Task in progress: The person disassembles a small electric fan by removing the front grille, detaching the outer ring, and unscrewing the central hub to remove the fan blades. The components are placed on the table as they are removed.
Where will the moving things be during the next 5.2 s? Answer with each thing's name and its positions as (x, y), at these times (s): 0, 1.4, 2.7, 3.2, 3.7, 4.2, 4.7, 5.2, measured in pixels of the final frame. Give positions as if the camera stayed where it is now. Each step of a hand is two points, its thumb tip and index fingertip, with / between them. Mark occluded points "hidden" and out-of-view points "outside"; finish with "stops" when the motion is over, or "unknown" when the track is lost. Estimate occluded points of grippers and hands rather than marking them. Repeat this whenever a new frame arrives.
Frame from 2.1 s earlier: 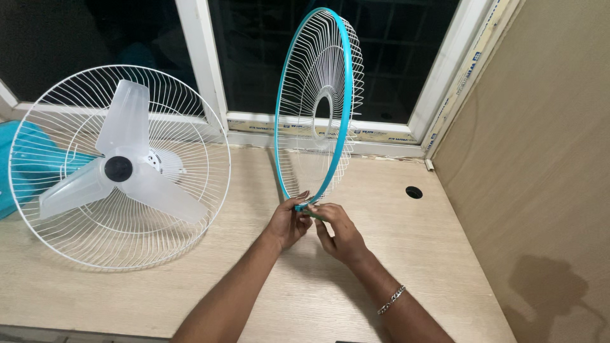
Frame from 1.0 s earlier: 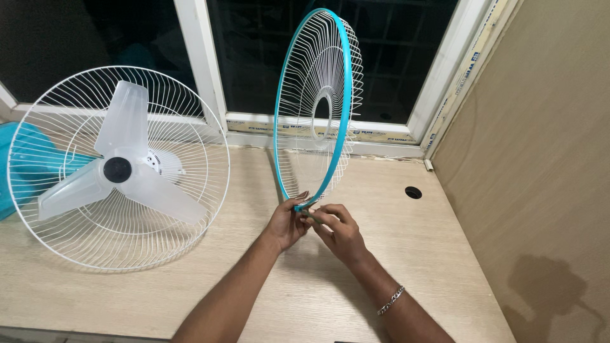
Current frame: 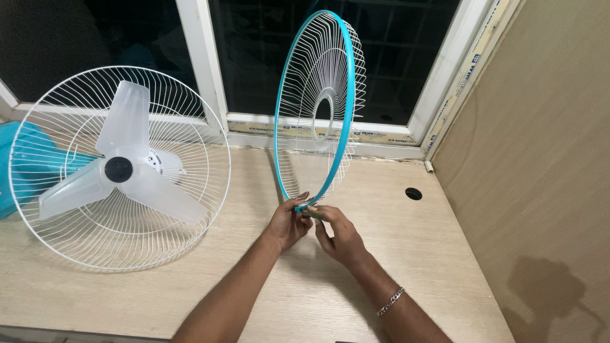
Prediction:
white wire front fan grille: (322, 112) (324, 114) (324, 114) (324, 115) (324, 115) (324, 115) (326, 118) (330, 136)
teal plastic rim ring: (315, 110) (316, 111) (317, 111) (317, 112) (317, 112) (318, 113) (320, 115) (334, 135)
green-handled screwdriver: (314, 214) (317, 216) (316, 216) (315, 215) (313, 217) (317, 218) (323, 214) (313, 256)
left hand: (301, 200)/(309, 194) (301, 199)/(309, 193) (300, 199)/(308, 194) (301, 199)/(309, 196) (301, 199)/(309, 195) (301, 198)/(308, 197) (302, 202)/(308, 194) (302, 206)/(296, 194)
right hand: (314, 225)/(313, 211) (314, 221)/(315, 210) (311, 226)/(316, 214) (315, 226)/(316, 214) (315, 222)/(317, 213) (312, 224)/(314, 212) (317, 219)/(322, 209) (309, 284)/(305, 257)

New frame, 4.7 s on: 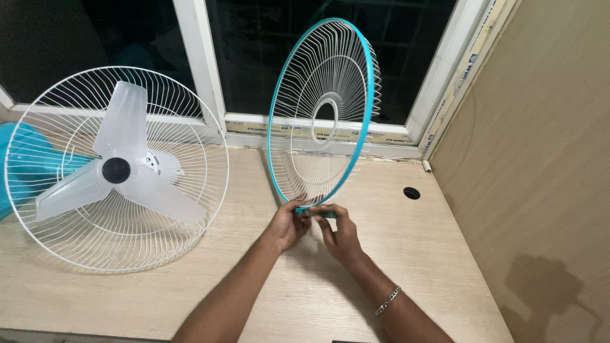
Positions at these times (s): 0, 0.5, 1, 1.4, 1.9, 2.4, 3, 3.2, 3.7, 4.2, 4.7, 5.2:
white wire front fan grille: (325, 117) (328, 135) (329, 138) (328, 136) (328, 134) (329, 133) (329, 139) (334, 144) (350, 178) stops
teal plastic rim ring: (319, 114) (333, 134) (334, 136) (333, 133) (332, 132) (334, 130) (333, 132) (338, 134) (334, 140) (334, 140) (325, 155) (326, 159)
green-handled screwdriver: (322, 213) (312, 255) (292, 319) (310, 251) (339, 222) (379, 214) (335, 219) (338, 219) (342, 217) (351, 213) (349, 212) (359, 211)
left hand: (301, 201)/(307, 194) (301, 205)/(295, 193) (301, 208)/(295, 197) (300, 205)/(297, 195) (298, 205)/(293, 192) (302, 202)/(292, 188) (309, 203)/(298, 196) (309, 201)/(309, 205) (306, 209)/(296, 231) (312, 215)/(310, 204) (324, 223)/(326, 210) (328, 225)/(336, 214)
right hand: (316, 218)/(321, 208) (308, 283)/(304, 256) (294, 338)/(284, 322) (307, 261)/(304, 251) (329, 235)/(337, 225) (363, 222)/(363, 219) (324, 219)/(328, 202) (329, 218)/(330, 210) (334, 218)/(332, 211) (341, 212)/(341, 206) (340, 213)/(343, 203) (349, 209)/(347, 202)

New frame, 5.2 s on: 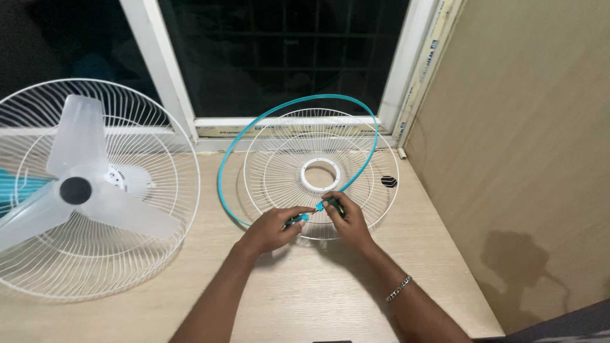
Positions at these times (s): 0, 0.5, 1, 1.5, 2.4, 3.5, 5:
white wire front fan grille: (320, 174) (320, 174) (320, 174) (320, 174) (320, 174) (320, 174) (309, 186)
teal plastic rim ring: (297, 157) (294, 191) (288, 184) (286, 184) (282, 185) (265, 187) (227, 195)
green-handled screwdriver: (335, 206) (339, 200) (335, 203) (335, 204) (331, 206) (419, 204) (406, 225)
small metal screw: (313, 212) (319, 209) (315, 210) (315, 211) (313, 209) (290, 205) hidden
left hand: (305, 223)/(312, 211) (318, 217)/(316, 211) (313, 215)/(314, 212) (313, 216)/(314, 212) (313, 216)/(315, 209) (299, 208)/(296, 199) (278, 204)/(274, 196)
right hand: (325, 205)/(323, 199) (330, 201)/(329, 194) (327, 203)/(325, 197) (328, 205)/(326, 198) (327, 207)/(323, 196) (414, 191)/(413, 185) (353, 217)/(357, 217)

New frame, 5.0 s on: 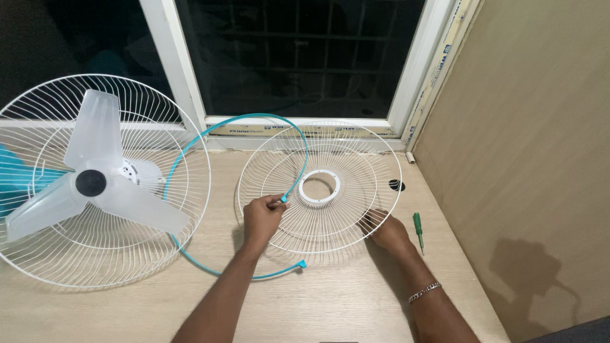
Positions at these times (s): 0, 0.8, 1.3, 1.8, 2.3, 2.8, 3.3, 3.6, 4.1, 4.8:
teal plastic rim ring: (237, 194) (247, 194) (263, 184) (261, 188) (259, 196) (263, 199) stops
small metal screw: hidden hidden (299, 206) (303, 208) (338, 185) (322, 197) (315, 208) (313, 208) stops
left hand: (287, 205)/(283, 197) (299, 206)/(295, 196) (306, 211)/(303, 200) (310, 212)/(306, 205) (319, 223)/(313, 212) (315, 209)/(313, 193) (314, 217)/(316, 206) (309, 210)/(308, 204) (310, 214)/(310, 209) (309, 212)/(301, 196)
right hand: (360, 220)/(365, 221) (368, 179)/(365, 173) (309, 202)/(325, 207) (316, 204)/(325, 208) (347, 186)/(357, 192) (327, 198)/(338, 197) (321, 210)/(338, 210) (320, 209)/(336, 209) (319, 204)/(333, 205) (314, 208)/(317, 203)

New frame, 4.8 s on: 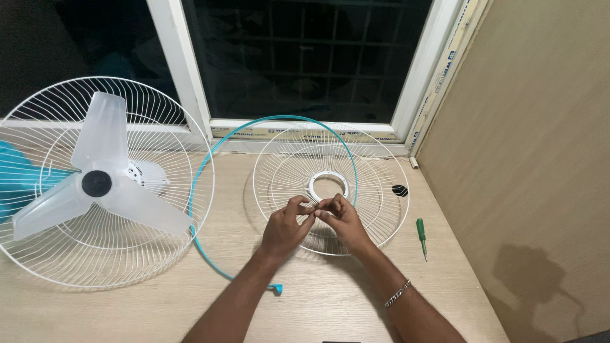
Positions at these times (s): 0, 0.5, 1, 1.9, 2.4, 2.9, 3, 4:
small metal screw: (315, 208) (326, 202) hidden hidden hidden hidden hidden hidden
left hand: (314, 215)/(307, 199) (316, 207)/(317, 194) (327, 203)/(328, 194) (324, 209)/(322, 202) (322, 206)/(321, 200) (321, 204)/(317, 199) stops
right hand: (319, 212)/(322, 207) (332, 201)/(338, 201) (323, 202)/(327, 201) (321, 211)/(321, 204) (321, 212)/(319, 198) (319, 210)/(316, 194) (320, 210)/(316, 194) (316, 210)/(314, 185)

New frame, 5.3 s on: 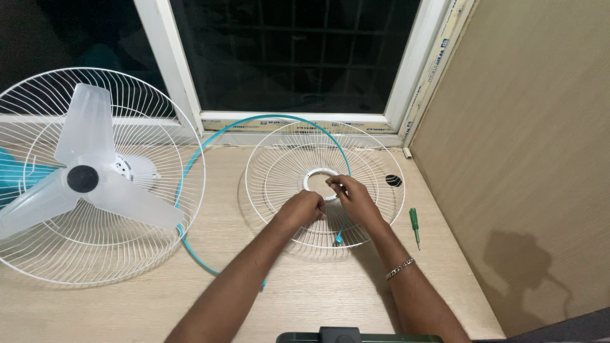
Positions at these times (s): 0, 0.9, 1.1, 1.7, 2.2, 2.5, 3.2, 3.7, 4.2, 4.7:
small metal screw: (329, 183) (317, 182) (309, 181) (309, 187) stops
left hand: (324, 217)/(321, 214) (315, 188)/(314, 187) (305, 186)/(304, 184) (304, 188)/(304, 181) (305, 189)/(307, 183) (304, 189)/(307, 183) (302, 189)/(306, 183) (306, 191)/(306, 180) (305, 192)/(304, 173) (306, 193)/(308, 184)
right hand: (333, 187)/(330, 182) (323, 186)/(317, 179) (314, 185)/(310, 177) (313, 191)/(311, 186) (317, 190)/(315, 186) (315, 191)/(313, 189) (311, 191)/(307, 188) (311, 191)/(307, 190) (313, 190)/(307, 192) (313, 190)/(309, 187)

